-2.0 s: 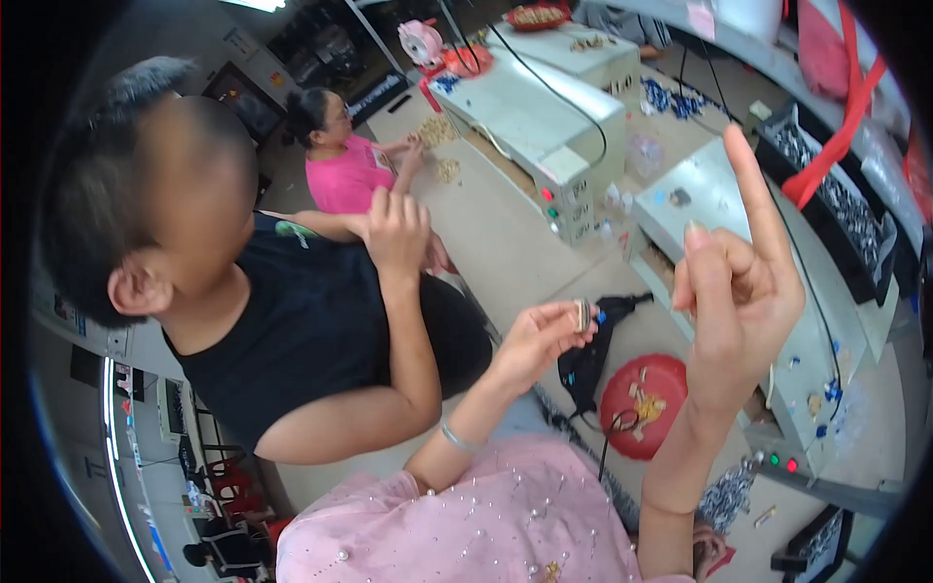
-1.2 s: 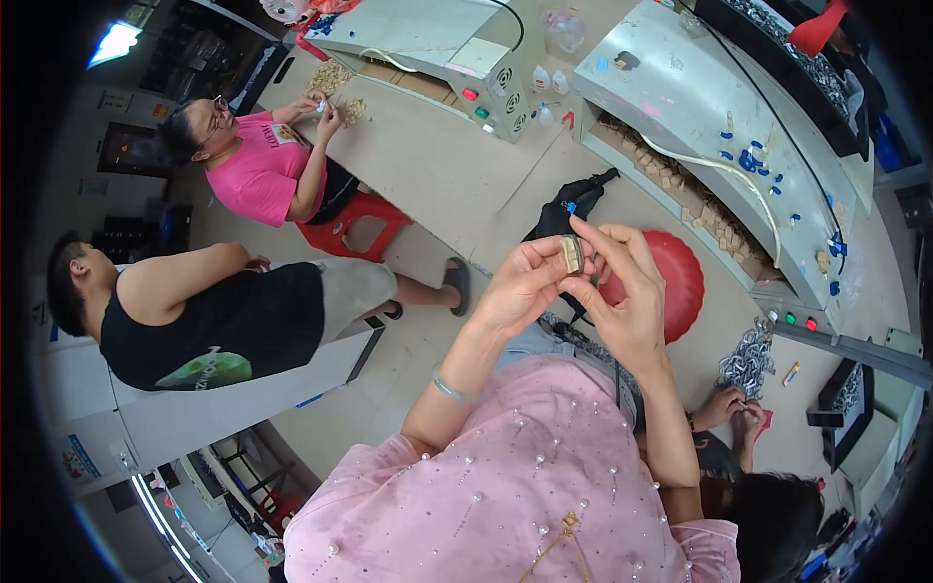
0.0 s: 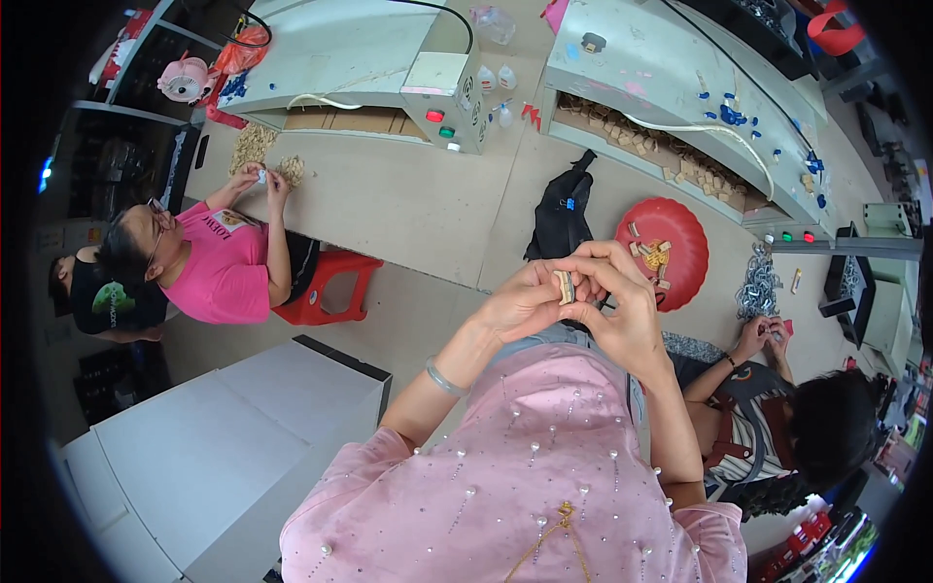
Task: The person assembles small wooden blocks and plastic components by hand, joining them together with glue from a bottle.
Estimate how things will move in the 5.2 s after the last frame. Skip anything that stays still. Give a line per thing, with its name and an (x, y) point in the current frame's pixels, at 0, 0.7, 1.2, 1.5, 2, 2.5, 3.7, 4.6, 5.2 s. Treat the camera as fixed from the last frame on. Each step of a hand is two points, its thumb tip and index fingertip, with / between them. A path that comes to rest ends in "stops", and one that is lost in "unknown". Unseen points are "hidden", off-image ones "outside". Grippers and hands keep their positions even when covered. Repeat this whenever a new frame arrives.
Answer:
small tan and gray block assembly: (564, 287) (566, 270) (587, 272) (596, 264) (592, 251) (606, 260) (600, 253) (601, 262) (614, 302)
left hand: (569, 287)/(588, 283) (566, 260)/(590, 272) (584, 263)/(604, 277) (583, 260)/(593, 263) (589, 264)/(591, 250) (606, 272)/(608, 255) (601, 267)/(590, 230) (601, 269)/(582, 240) (601, 310)/(608, 291)
right hand: (560, 314)/(564, 267) (567, 292)/(565, 248) (580, 297)/(592, 251) (591, 284)/(607, 249) (598, 272)/(610, 238) (622, 269)/(621, 246) (602, 271)/(609, 256) (610, 267)/(618, 258) (628, 314)/(637, 303)

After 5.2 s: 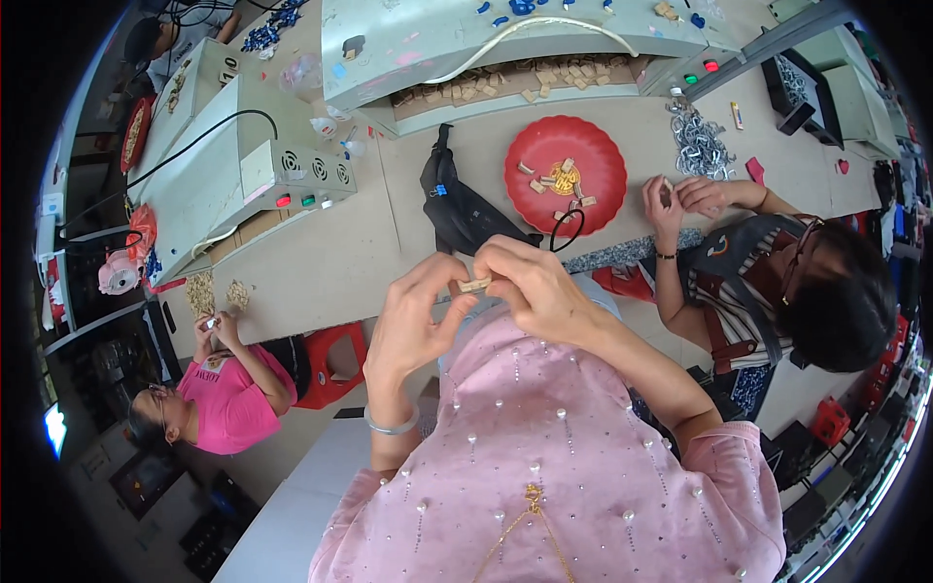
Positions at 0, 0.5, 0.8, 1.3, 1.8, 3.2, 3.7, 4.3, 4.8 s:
small tan and gray block assembly: (475, 286) (504, 286) (493, 276) (481, 260) (485, 252) (491, 241) stops
left hand: (471, 299)/(463, 280) (498, 295)/(489, 286) (491, 290)/(482, 276) (482, 277)/(475, 250) (482, 255)/(481, 228) (481, 242)/(490, 225) (479, 240)/(488, 223) (481, 243)/(488, 226) (481, 245)/(472, 231)
right hand: (501, 287)/(495, 276) (534, 280)/(520, 271) (520, 270)/(506, 263) (495, 273)/(495, 260) (500, 262)/(492, 255) (516, 232)/(507, 251) (516, 230)/(507, 250) (516, 231)/(509, 251) (512, 233)/(497, 246)

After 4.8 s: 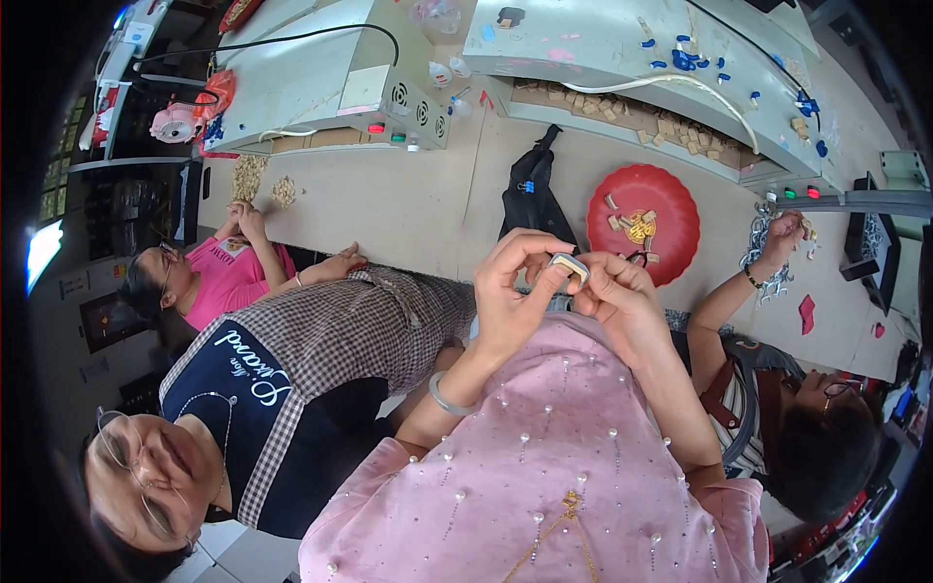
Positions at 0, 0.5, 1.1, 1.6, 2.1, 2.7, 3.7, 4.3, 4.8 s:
small tan and gray block assembly: (570, 265) (567, 268) (562, 283) (562, 295) (563, 290) (557, 288) (564, 296) (565, 286) (565, 284)
left hand: (563, 265)/(562, 249) (567, 265)/(558, 250) (565, 278)/(547, 267) (564, 294)/(547, 278) (559, 288)/(547, 273) (551, 277)/(542, 265) (557, 283)/(552, 273) (565, 286)/(549, 263) (562, 281)/(548, 264)
right hand: (596, 268)/(577, 273) (576, 282)/(581, 256) (573, 293)/(582, 286) (578, 301)/(591, 291) (578, 304)/(592, 287) (566, 299)/(586, 291) (568, 304)/(593, 311) (573, 300)/(593, 292) unknown

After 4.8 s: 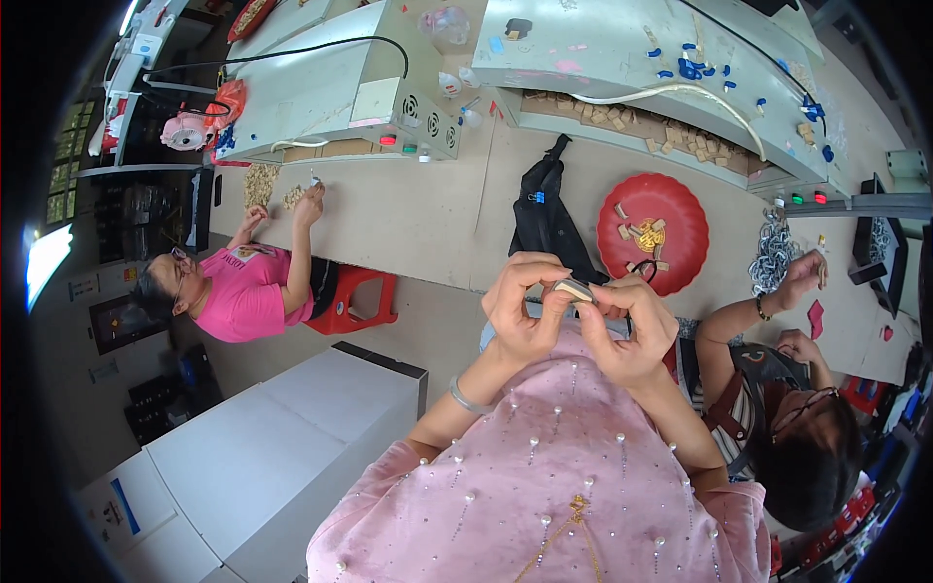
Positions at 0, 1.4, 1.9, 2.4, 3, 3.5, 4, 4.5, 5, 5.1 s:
small tan and gray block assembly: (574, 290) (568, 307) (567, 294) (569, 288) (580, 271) (585, 278) (600, 289) (614, 276) (612, 241) (602, 236)
left hand: (571, 287)/(557, 271) (566, 297)/(557, 285) (558, 280)/(555, 272) (568, 272)/(576, 267) (574, 285)/(566, 261) (568, 281)/(571, 269) (580, 290)/(584, 287) (589, 275)/(598, 273) (602, 248)/(595, 241) (593, 244)/(584, 238)

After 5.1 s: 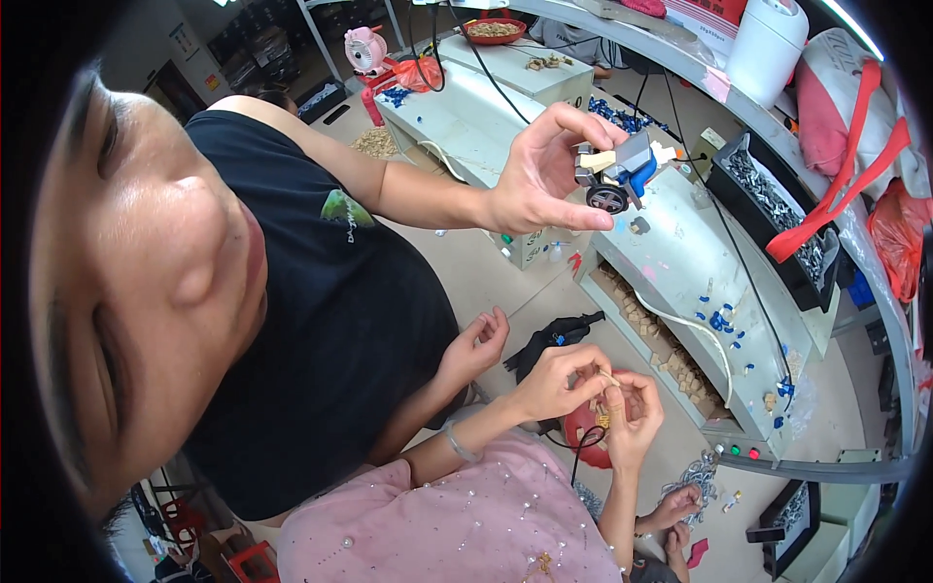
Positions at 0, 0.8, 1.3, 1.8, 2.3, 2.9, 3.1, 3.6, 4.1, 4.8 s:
small tan and gray block assembly: (611, 379) (557, 353) (578, 371) (600, 389) (601, 393) (601, 399) hidden hidden hidden hidden
blue and gray wheeled toy model: (621, 172) (588, 232) (647, 288) (612, 347) (614, 354) stops
left hand: (604, 379)/(601, 374) (557, 340)/(563, 327) (578, 360)/(585, 328) (611, 349)/(631, 358) (601, 343)/(636, 360) (606, 354)/(628, 369) (624, 377)/(622, 359) (640, 401)/(606, 352) stops
right hand: (612, 387)/(621, 378) (595, 270)/(622, 222) (666, 318)/(670, 278) (635, 330)/(631, 347) (657, 364)/(648, 334) (641, 389)/(640, 353) (643, 391)/(642, 359) (622, 398)/(638, 360) (617, 399)/(636, 361) (608, 391)/(623, 366)

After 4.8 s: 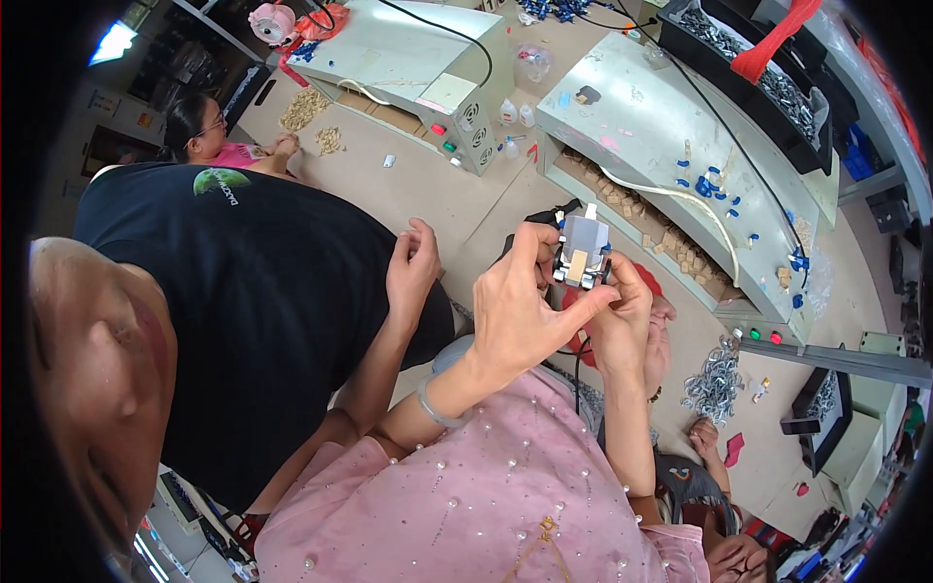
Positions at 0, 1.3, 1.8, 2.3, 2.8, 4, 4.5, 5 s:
blue and gray wheeled toy model: (582, 249) (573, 249) (556, 258) (535, 245) (532, 247) (557, 238) (534, 250) (524, 250)
left hand: (615, 296)/(555, 245) (562, 282)/(544, 260) (547, 284)/(530, 265) (536, 282)/(507, 250) (533, 287)/(506, 251) (542, 281)/(519, 240) (517, 266)/(504, 266) (507, 263)/(496, 261)
right hand: (575, 287)/(589, 253) (569, 284)/(574, 244) (554, 279)/(566, 245) (538, 273)/(542, 237) (534, 274)/(540, 240) (572, 271)/(555, 254) (538, 275)/(542, 240) (529, 275)/(534, 241)

